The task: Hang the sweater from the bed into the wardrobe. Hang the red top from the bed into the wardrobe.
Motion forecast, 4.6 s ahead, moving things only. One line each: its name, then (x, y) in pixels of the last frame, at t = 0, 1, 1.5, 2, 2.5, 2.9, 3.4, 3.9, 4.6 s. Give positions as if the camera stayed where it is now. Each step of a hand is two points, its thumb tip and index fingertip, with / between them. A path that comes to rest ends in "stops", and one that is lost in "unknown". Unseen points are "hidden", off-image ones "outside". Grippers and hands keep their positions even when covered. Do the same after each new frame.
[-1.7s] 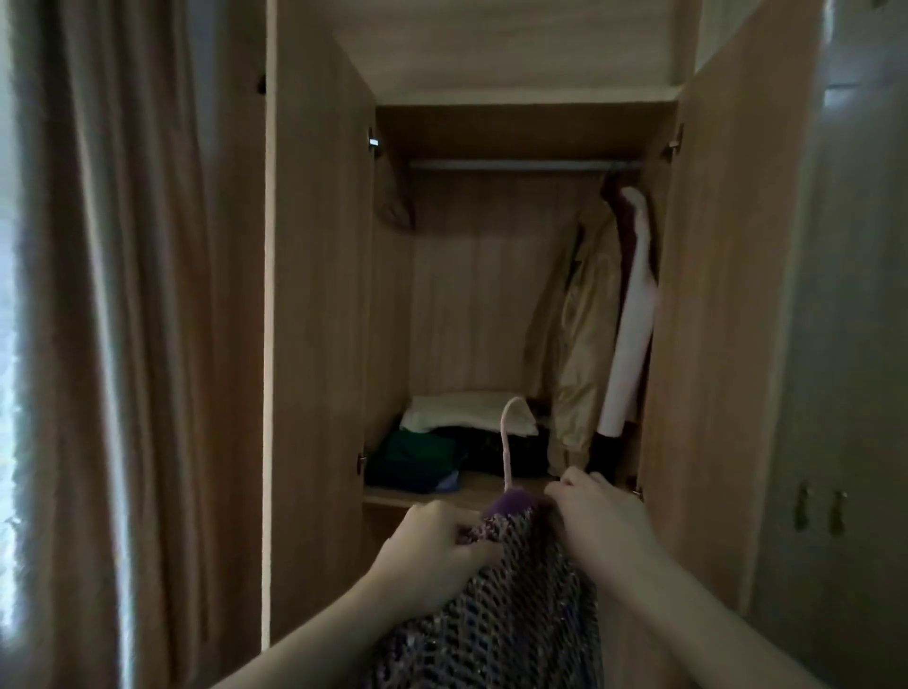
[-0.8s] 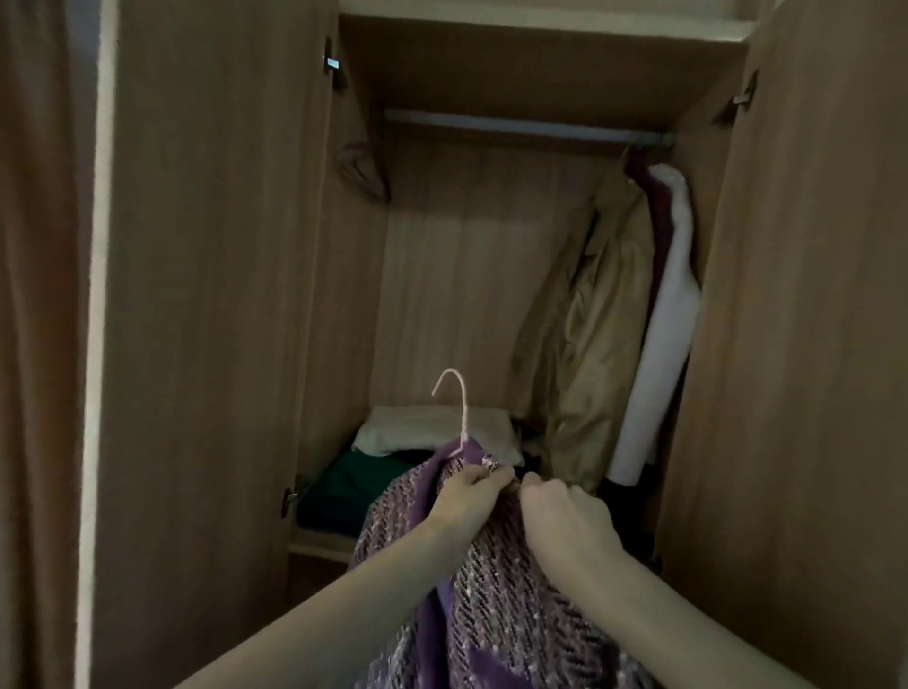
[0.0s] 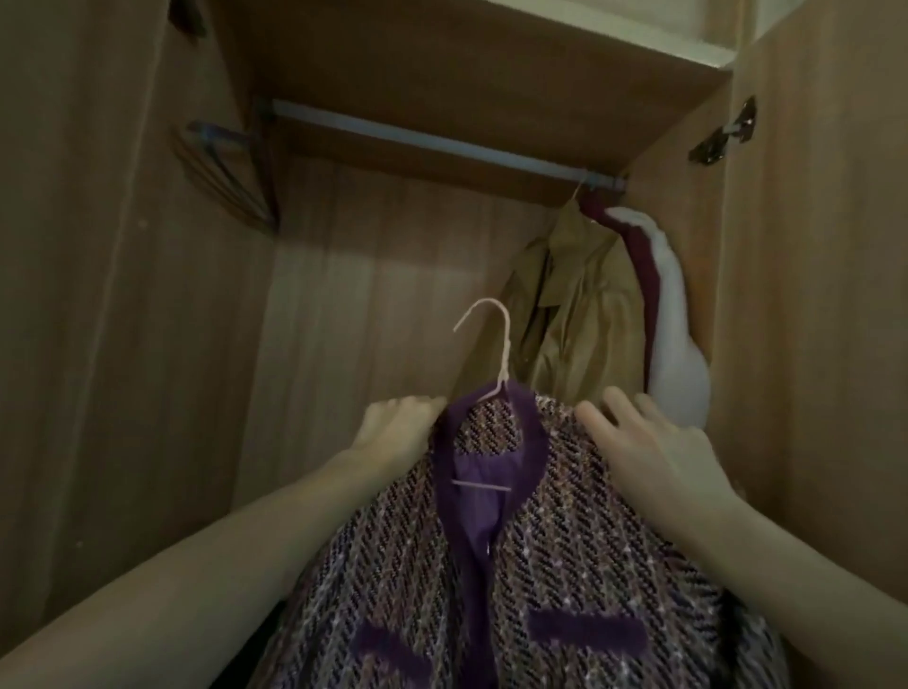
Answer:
purple tweed sweater on pink hanger: (511, 582) (540, 325) (578, 305) (580, 333) (532, 373) (532, 373) (532, 373) (532, 373) hidden
left hand: (422, 422)/(439, 411) (494, 238)/(502, 222) (530, 242)/(528, 232) (540, 241)/(538, 231) (492, 367)/(488, 344) (457, 454)/(448, 422) (480, 570)/(473, 517) outside unknown
right hand: (612, 466)/(597, 430) (573, 237)/(571, 219) (587, 209)/(588, 202) (591, 224)/(594, 218) (562, 314)/(576, 287) (525, 426)/(540, 400) (511, 557)/(523, 515) outside unknown

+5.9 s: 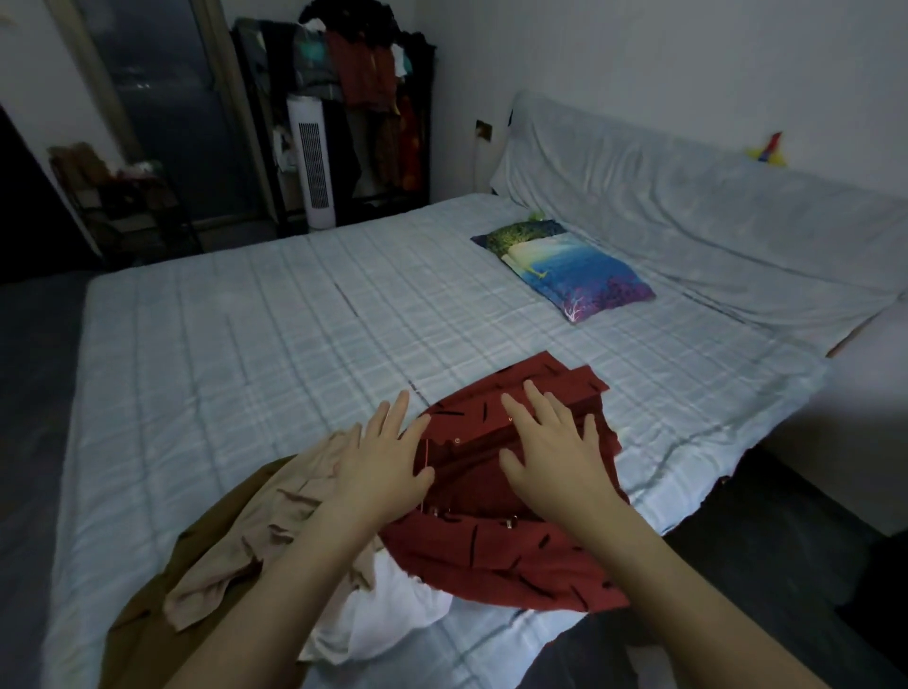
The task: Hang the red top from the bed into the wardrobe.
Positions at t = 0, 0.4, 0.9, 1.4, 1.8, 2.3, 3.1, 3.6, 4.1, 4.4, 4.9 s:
red patterned top on red hanger: (504, 490) (504, 490) (504, 490) (504, 490) (517, 471) (530, 456) (585, 437) (581, 347) (467, 278) (419, 278) (317, 357)
left hand: (432, 463)/(427, 407) (396, 444)/(386, 413) (412, 502)/(391, 487) (387, 505)/(376, 516) (388, 511)/(384, 512) (444, 494)/(434, 485) (518, 345)/(506, 332) (574, 169)/(569, 179) (502, 24)/(497, 32) (402, 65)/(386, 71) (91, 262)/(24, 214)
right hand: (504, 448)/(505, 388) (460, 438)/(452, 393) (435, 467)/(416, 447) (426, 543)/(411, 517) (423, 490)/(422, 486) (447, 488)/(448, 493) (606, 395)/(585, 379) (739, 204)/(718, 193) (635, 117)/(648, 121) (532, 107)/(548, 117) (319, 135)/(329, 132)

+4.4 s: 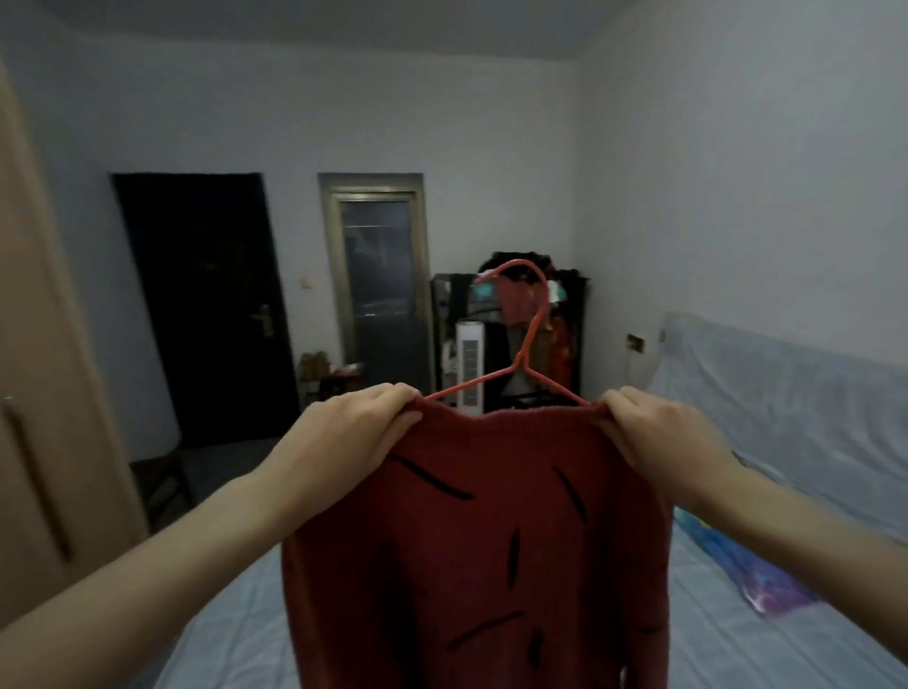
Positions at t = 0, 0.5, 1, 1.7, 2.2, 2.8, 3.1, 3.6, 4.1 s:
red patterned top on red hanger: (482, 561) (298, 681) hidden hidden hidden hidden hidden hidden hidden
left hand: (421, 416)/(422, 407) (32, 658)/(22, 605) unknown
right hand: (593, 417)/(617, 425) (354, 459)/(373, 449) outside unknown

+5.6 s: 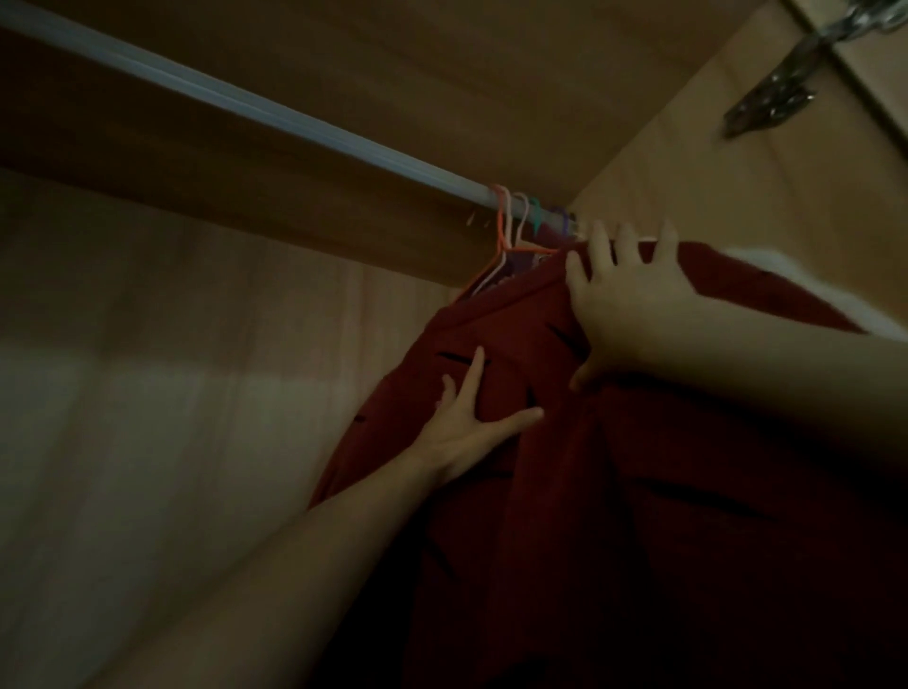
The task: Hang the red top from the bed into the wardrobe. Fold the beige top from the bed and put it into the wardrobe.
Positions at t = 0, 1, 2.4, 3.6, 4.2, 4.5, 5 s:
left hand: (546, 414)/(484, 344) outside/(375, 562) unknown
right hand: (565, 386)/(578, 243) (466, 564)/(508, 460) unknown

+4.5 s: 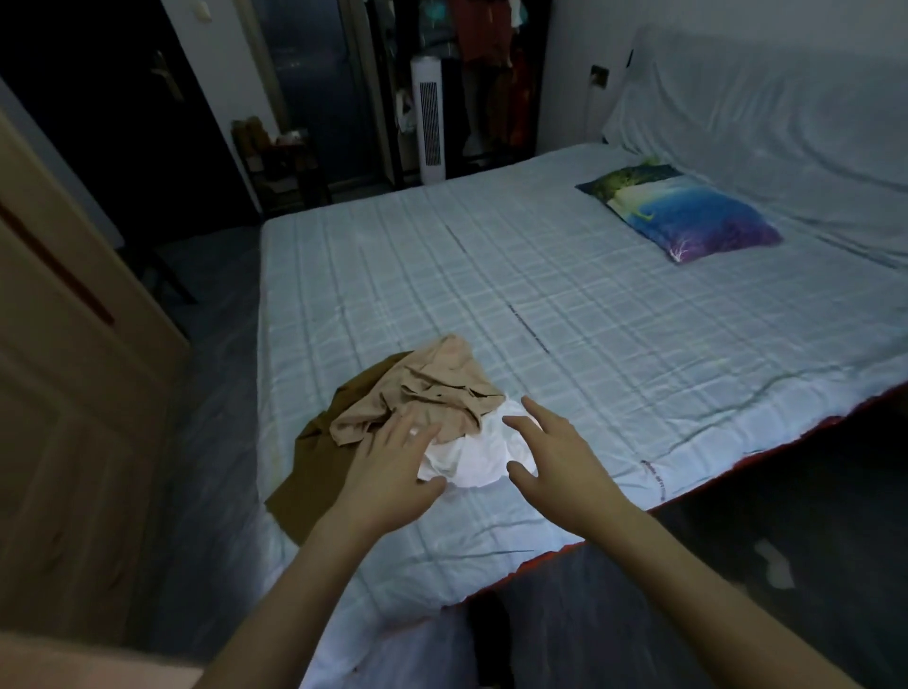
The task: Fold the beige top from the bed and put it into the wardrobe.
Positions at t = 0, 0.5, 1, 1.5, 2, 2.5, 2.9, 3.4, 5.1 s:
beige long-sleeved top: (428, 391) (428, 391) (427, 382) (439, 395) (487, 389) (580, 298) (619, 251) (613, 232) hidden
left hand: (448, 473)/(439, 417) (441, 386)/(432, 372) (415, 389)/(409, 379) (422, 406)/(421, 409) (525, 401)/(521, 409) (561, 230)/(564, 245) (560, 178)/(556, 179) (584, 170)/(580, 167) unknown
right hand: (510, 462)/(502, 415) (471, 371)/(465, 356) (457, 397)/(463, 396) (488, 395)/(487, 395) (593, 368)/(592, 364) (639, 228)/(630, 236) (653, 167)/(674, 185) (697, 119)/(694, 136) unknown

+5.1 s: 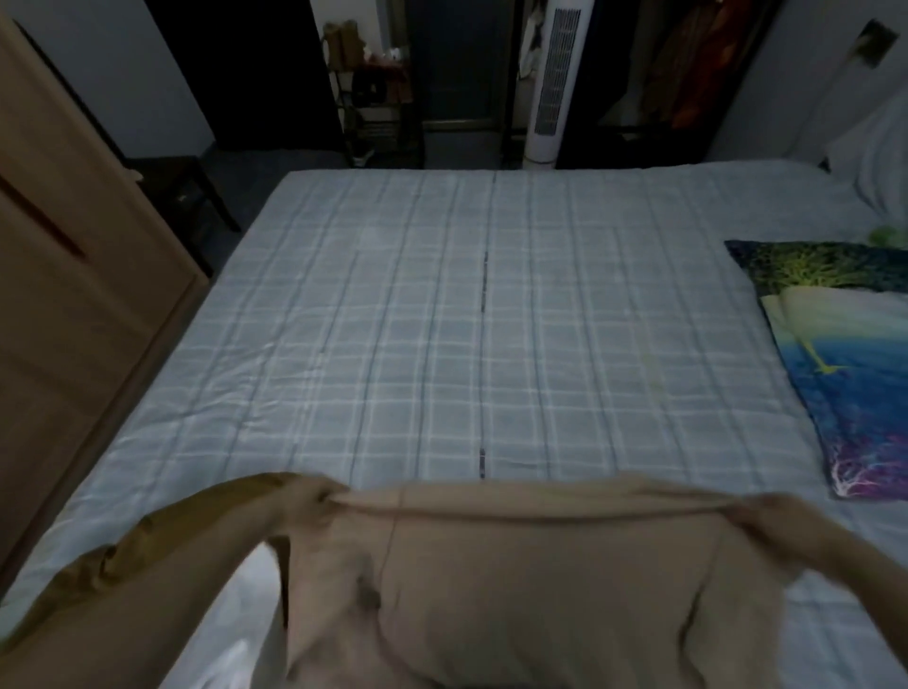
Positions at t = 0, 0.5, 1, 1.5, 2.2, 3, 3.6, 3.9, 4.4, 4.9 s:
beige long-sleeved top: hidden (565, 243) (542, 466) (497, 565) (497, 560) (497, 546) (515, 560) (524, 567) (532, 572) (543, 572)

